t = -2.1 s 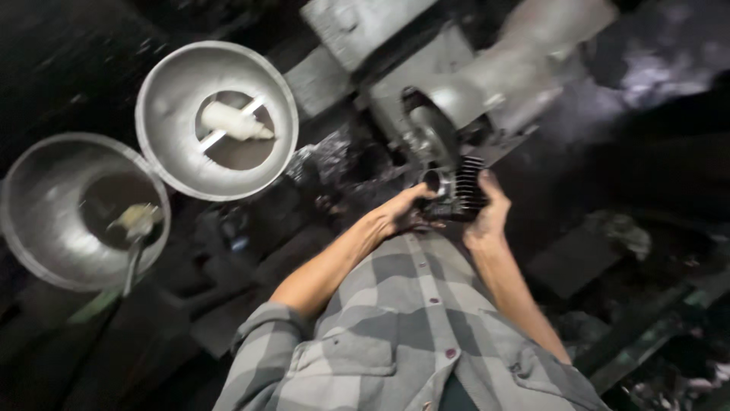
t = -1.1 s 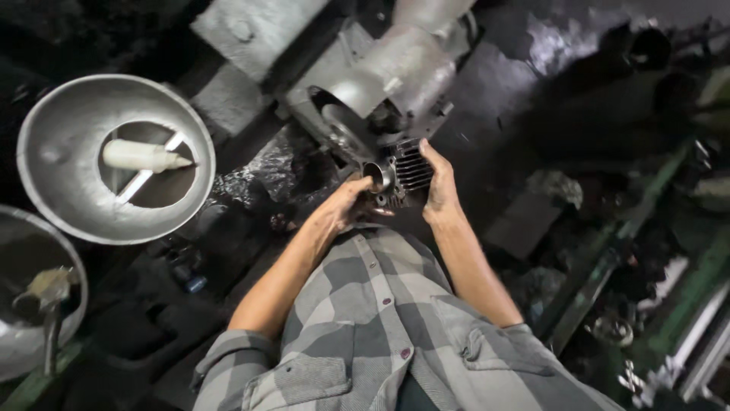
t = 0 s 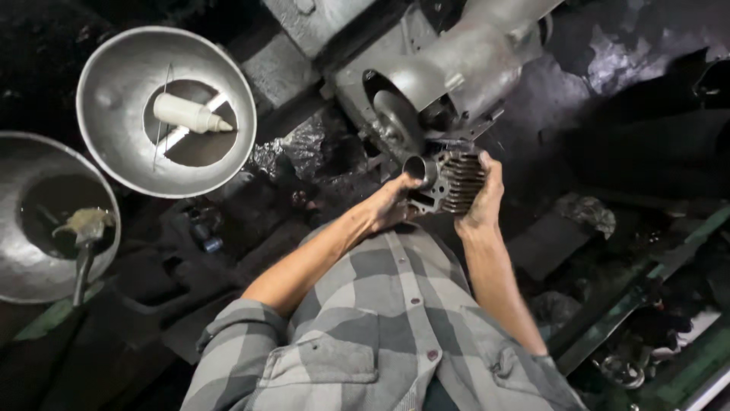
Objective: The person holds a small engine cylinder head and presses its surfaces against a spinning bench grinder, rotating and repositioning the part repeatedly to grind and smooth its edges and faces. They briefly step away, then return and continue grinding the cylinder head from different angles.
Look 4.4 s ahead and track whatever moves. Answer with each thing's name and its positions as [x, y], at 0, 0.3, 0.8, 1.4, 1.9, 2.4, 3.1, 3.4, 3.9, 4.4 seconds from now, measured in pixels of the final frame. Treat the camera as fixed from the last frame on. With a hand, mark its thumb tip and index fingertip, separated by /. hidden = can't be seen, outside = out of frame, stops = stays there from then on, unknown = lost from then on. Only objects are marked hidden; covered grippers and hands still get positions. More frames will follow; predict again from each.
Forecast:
finned metal engine cylinder head: [445, 183] [420, 174] [437, 200] [411, 180] [432, 194] [428, 184] [419, 180] [413, 177] [428, 202] [448, 181]
left hand: [420, 180]/[437, 179] [398, 175]/[417, 175] [411, 207]/[422, 185] [392, 177]/[406, 180] [409, 190]/[417, 168] [408, 181]/[413, 159] [394, 176]/[404, 173] [389, 169]/[397, 162] [404, 208]/[404, 175] [417, 184]/[438, 181]
right hand: [487, 157]/[461, 150] [460, 146]/[434, 144] [471, 166]/[447, 170] [444, 151]/[419, 150] [466, 169]/[441, 169] [456, 149]/[440, 149] [444, 140]/[423, 144] [439, 141]/[416, 143] [457, 176]/[435, 177] [486, 170]/[463, 161]

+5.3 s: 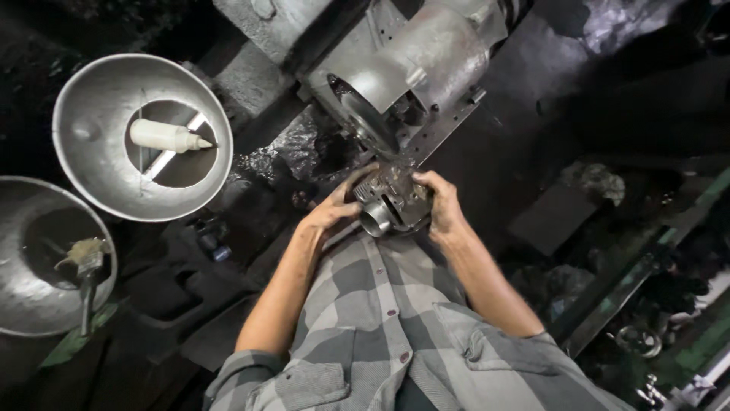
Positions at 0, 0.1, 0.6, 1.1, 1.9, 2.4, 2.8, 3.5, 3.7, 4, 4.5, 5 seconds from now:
finned metal engine cylinder head: [394, 200] [393, 202] [385, 196] [382, 183] [432, 189] [403, 176] [404, 181] [421, 180] [422, 181] [414, 185] [411, 193] [393, 185]
left hand: [360, 216]/[377, 177] [365, 226]/[376, 171] [378, 212]/[364, 177] [390, 196]/[361, 163] [412, 210]/[418, 162] [388, 176]/[409, 160] [385, 177]/[407, 153] [412, 183]/[427, 153] [411, 185]/[425, 162] [407, 190]/[416, 166] [392, 213]/[380, 165] [392, 177]/[375, 158]
right hand: [419, 173]/[397, 176] [416, 167]/[394, 172] [398, 201]/[403, 167] [408, 173]/[394, 163] [423, 210]/[453, 171] [379, 180]/[419, 152] [380, 181]/[420, 159] [395, 182]/[434, 160] [399, 186]/[435, 165] [400, 200]/[433, 174] [418, 202]/[434, 170] [426, 168]/[409, 164]

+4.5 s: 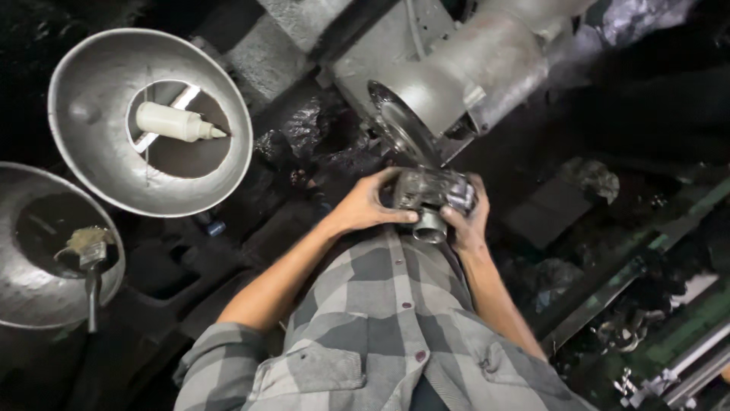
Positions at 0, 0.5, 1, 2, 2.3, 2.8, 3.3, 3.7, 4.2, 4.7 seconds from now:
finned metal engine cylinder head: [433, 200] [416, 190] [441, 194] [433, 188] [453, 198] [442, 170] [420, 178] [424, 227] [421, 220] [421, 198]
left hand: [415, 221]/[403, 167] [423, 189]/[402, 163] [441, 205]/[418, 165] [425, 199]/[403, 162] [437, 213]/[443, 170] [426, 171]/[443, 152] [409, 175]/[418, 150] [404, 248]/[414, 193] [415, 243]/[402, 203] [429, 224]/[394, 186]
right hand: [441, 211]/[458, 177] [449, 173]/[430, 166] [465, 192]/[456, 165] [441, 187]/[457, 158] [442, 214]/[478, 184] [414, 177]/[461, 139] [401, 180]/[438, 151] [418, 249]/[438, 206] [455, 229]/[448, 185] [459, 177]/[427, 172]

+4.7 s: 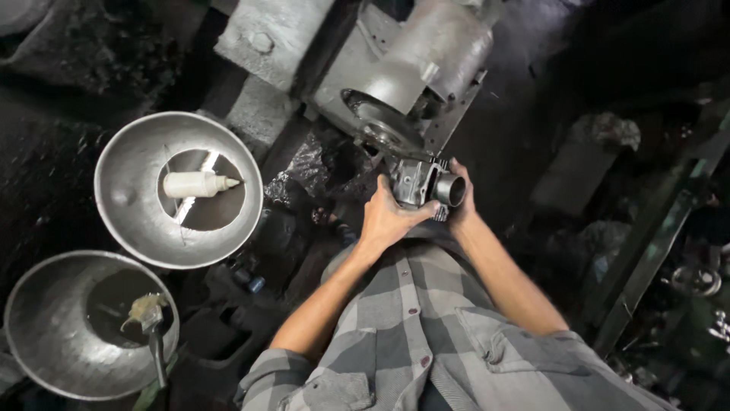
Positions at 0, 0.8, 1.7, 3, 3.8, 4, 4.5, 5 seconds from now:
finned metal engine cylinder head: [424, 186] [411, 188] [427, 171] [452, 155] [443, 173] [462, 181] [418, 185] [425, 174]
left hand: [436, 205]/[395, 182] [427, 208]/[384, 185] [444, 185]/[401, 159] [445, 160]/[421, 144] [476, 202]/[417, 166] [466, 210]/[424, 176] [416, 199]/[389, 172] [424, 182]/[400, 156]
right hand: [455, 158]/[425, 163] [433, 156]/[404, 160] [454, 140]/[421, 149] [451, 108]/[432, 117] [486, 157]/[456, 150] [484, 146]/[447, 153] [442, 144]/[400, 161] [444, 126]/[408, 145]

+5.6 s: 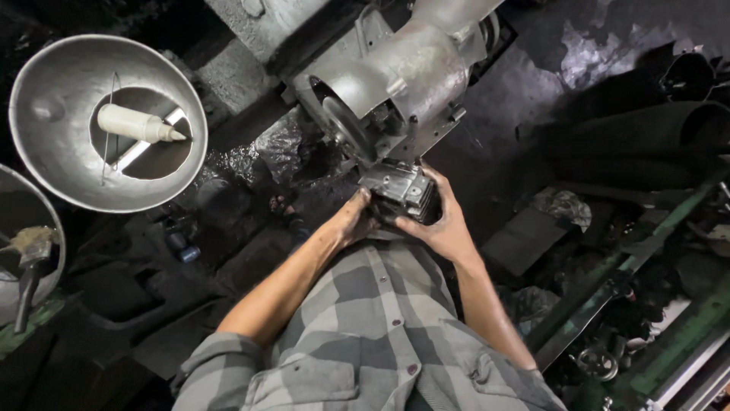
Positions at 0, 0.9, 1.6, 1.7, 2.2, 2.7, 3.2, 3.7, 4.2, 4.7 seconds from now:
finned metal engine cylinder head: [399, 193] [349, 192] [378, 183] [378, 186] [434, 217] [414, 233] [366, 209] [362, 190] [375, 192] [348, 184]
left hand: [365, 186]/[394, 177] [327, 208]/[319, 183] [356, 192]/[347, 188] [366, 199]/[356, 187] [396, 268]/[400, 198] [389, 282]/[397, 191] [369, 252]/[341, 180] [372, 219]/[338, 163] [383, 220]/[349, 166] [359, 210]/[320, 158]
right hand: [399, 222]/[419, 167] [360, 198]/[371, 164] [385, 164]/[385, 151] [393, 172]/[393, 155] [463, 231]/[443, 183] [472, 226]/[432, 209] [401, 222]/[374, 185] [402, 186]/[371, 177] [412, 190]/[380, 176] [385, 171]/[359, 170]

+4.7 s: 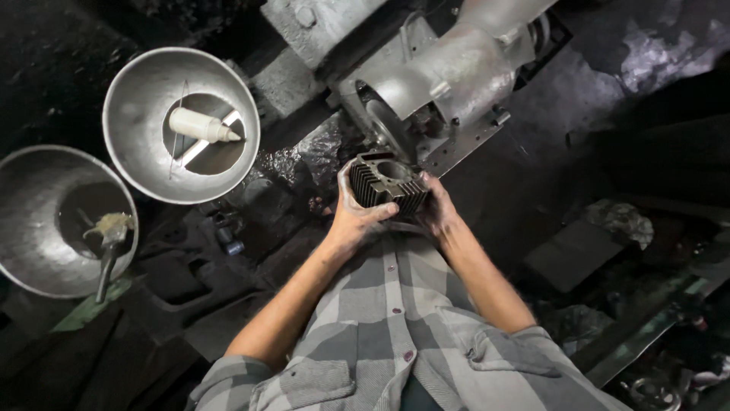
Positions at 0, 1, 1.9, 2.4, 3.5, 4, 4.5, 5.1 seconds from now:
finned metal engine cylinder head: [388, 185] [400, 182] [417, 217] [398, 193] [422, 216] [403, 189] [480, 201] [403, 196]
left hand: [398, 210]/[363, 159] [399, 196]/[380, 154] [385, 244]/[400, 195] [376, 184]/[374, 162] [397, 238]/[401, 195] [373, 174]/[377, 160] [436, 223]/[439, 175] [380, 202]/[380, 180]
right hand: [426, 174]/[399, 172] [438, 172]/[414, 162] [446, 255]/[435, 186] [427, 201]/[411, 176] [461, 230]/[431, 185] [432, 182]/[401, 174] [484, 229]/[510, 178] [440, 205]/[416, 189]

